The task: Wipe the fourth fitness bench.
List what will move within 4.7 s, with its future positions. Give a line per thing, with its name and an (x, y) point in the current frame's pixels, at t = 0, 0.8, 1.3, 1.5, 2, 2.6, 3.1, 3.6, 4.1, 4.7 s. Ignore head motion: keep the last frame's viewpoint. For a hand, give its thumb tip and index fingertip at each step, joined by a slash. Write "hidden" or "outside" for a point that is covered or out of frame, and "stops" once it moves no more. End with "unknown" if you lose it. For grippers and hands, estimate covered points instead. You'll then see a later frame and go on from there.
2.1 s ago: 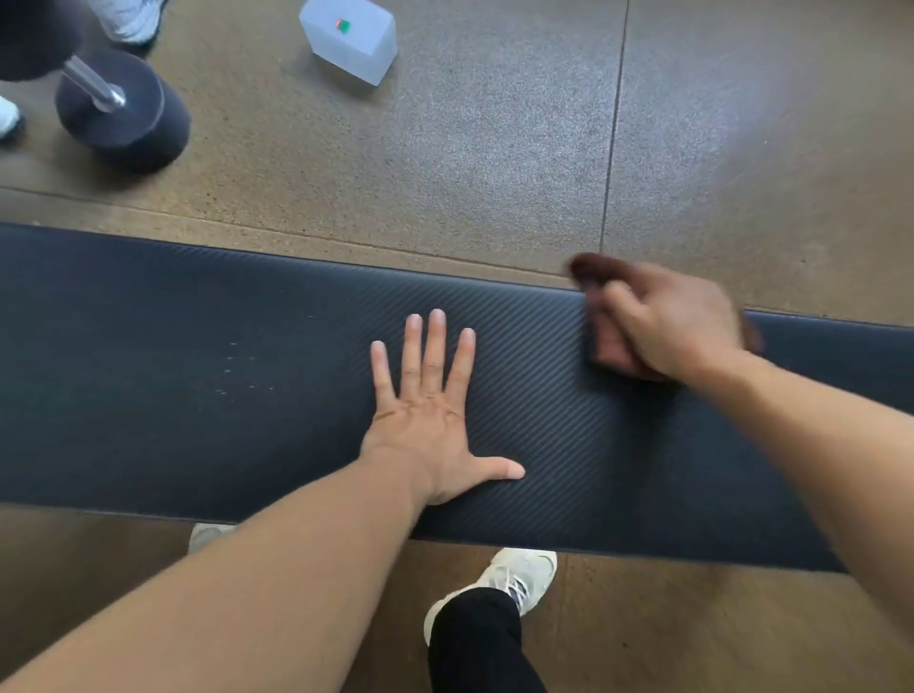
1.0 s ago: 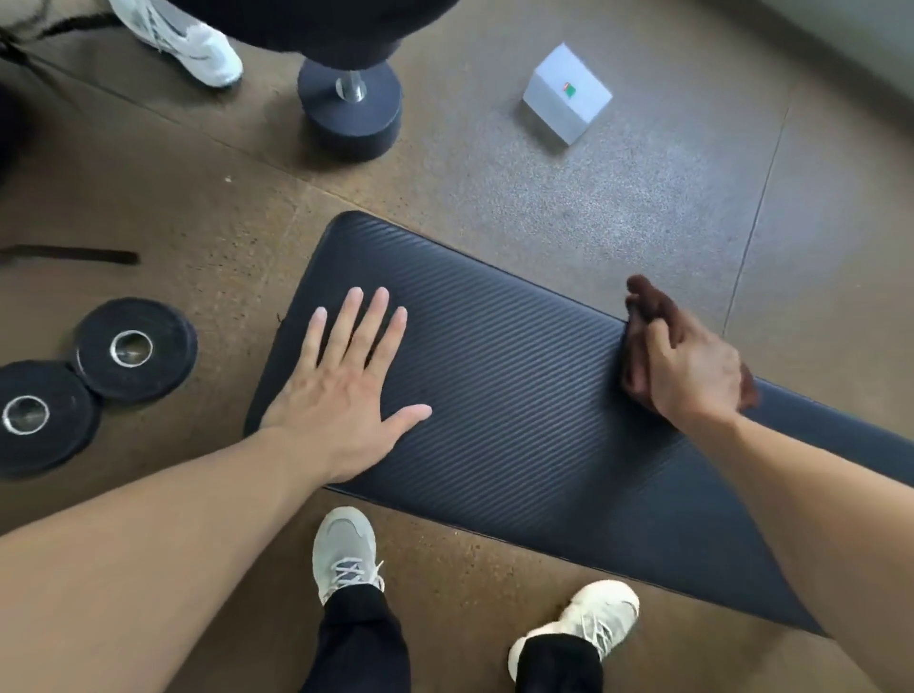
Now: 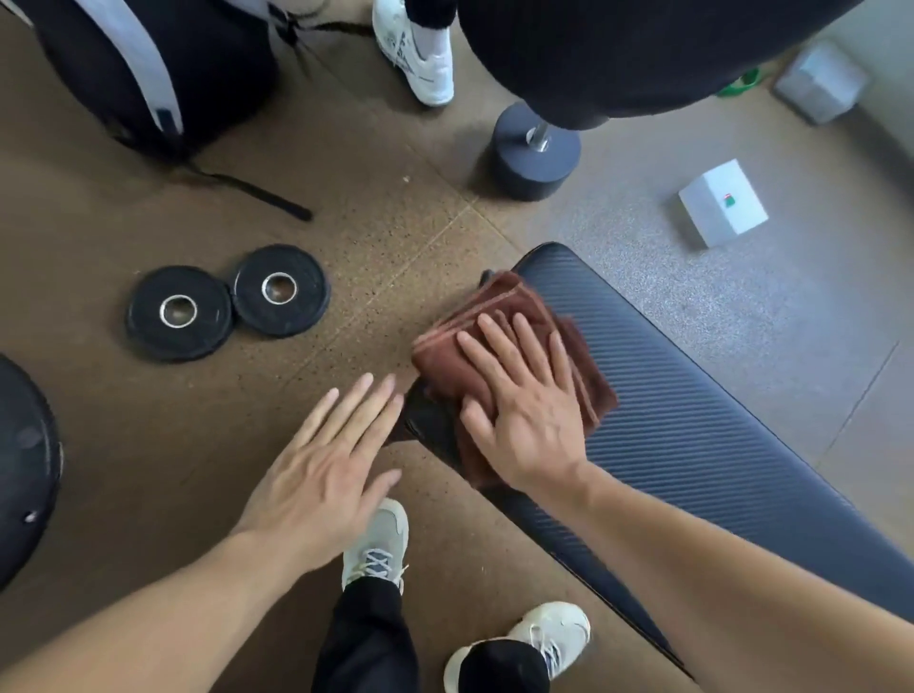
brown towel: (507, 369) (468, 394) (614, 536) (802, 679) (604, 476) outside outside outside (687, 595) (429, 460)
left hand: (394, 469)/(392, 395) (366, 397)/(364, 325) (503, 401)/(509, 330) (563, 446)/(551, 355) (499, 436)/(520, 364) (913, 678)/(881, 587) outside outside (520, 610)/(509, 528) outside/(253, 652)
right hand: (468, 398)/(468, 335) (389, 425)/(393, 357) (576, 596)/(583, 524) (764, 671)/(810, 650) (548, 521)/(577, 458) (893, 672)/outside outside outside (622, 640)/(646, 573) (404, 482)/(368, 448)

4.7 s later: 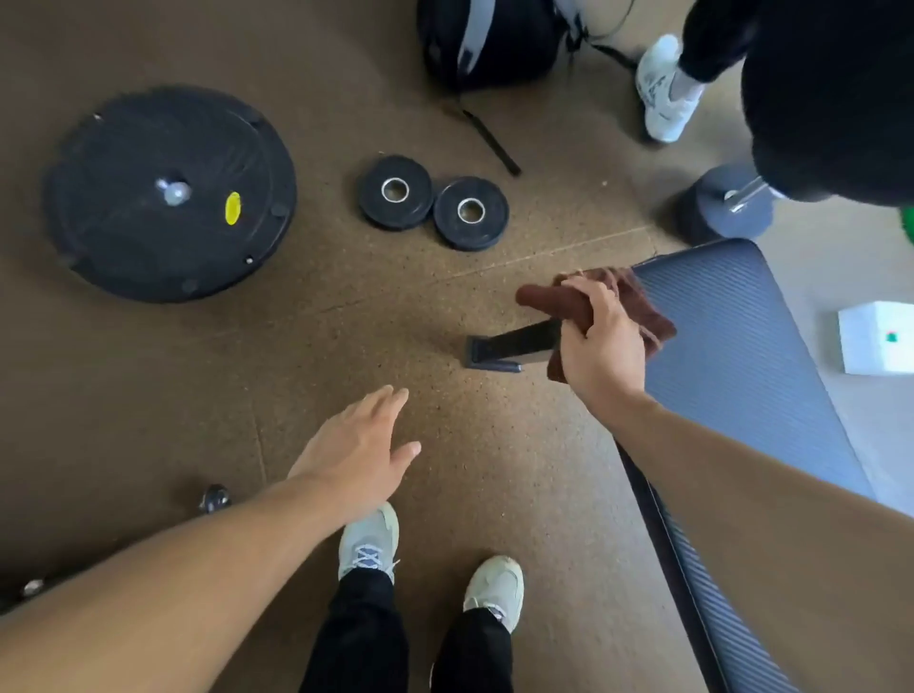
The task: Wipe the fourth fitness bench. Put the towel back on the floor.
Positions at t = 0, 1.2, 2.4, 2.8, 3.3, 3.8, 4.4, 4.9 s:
brown towel: (600, 312) hidden hidden hidden hidden hidden hidden outside
right hand: (571, 319)/(560, 283) outside unknown

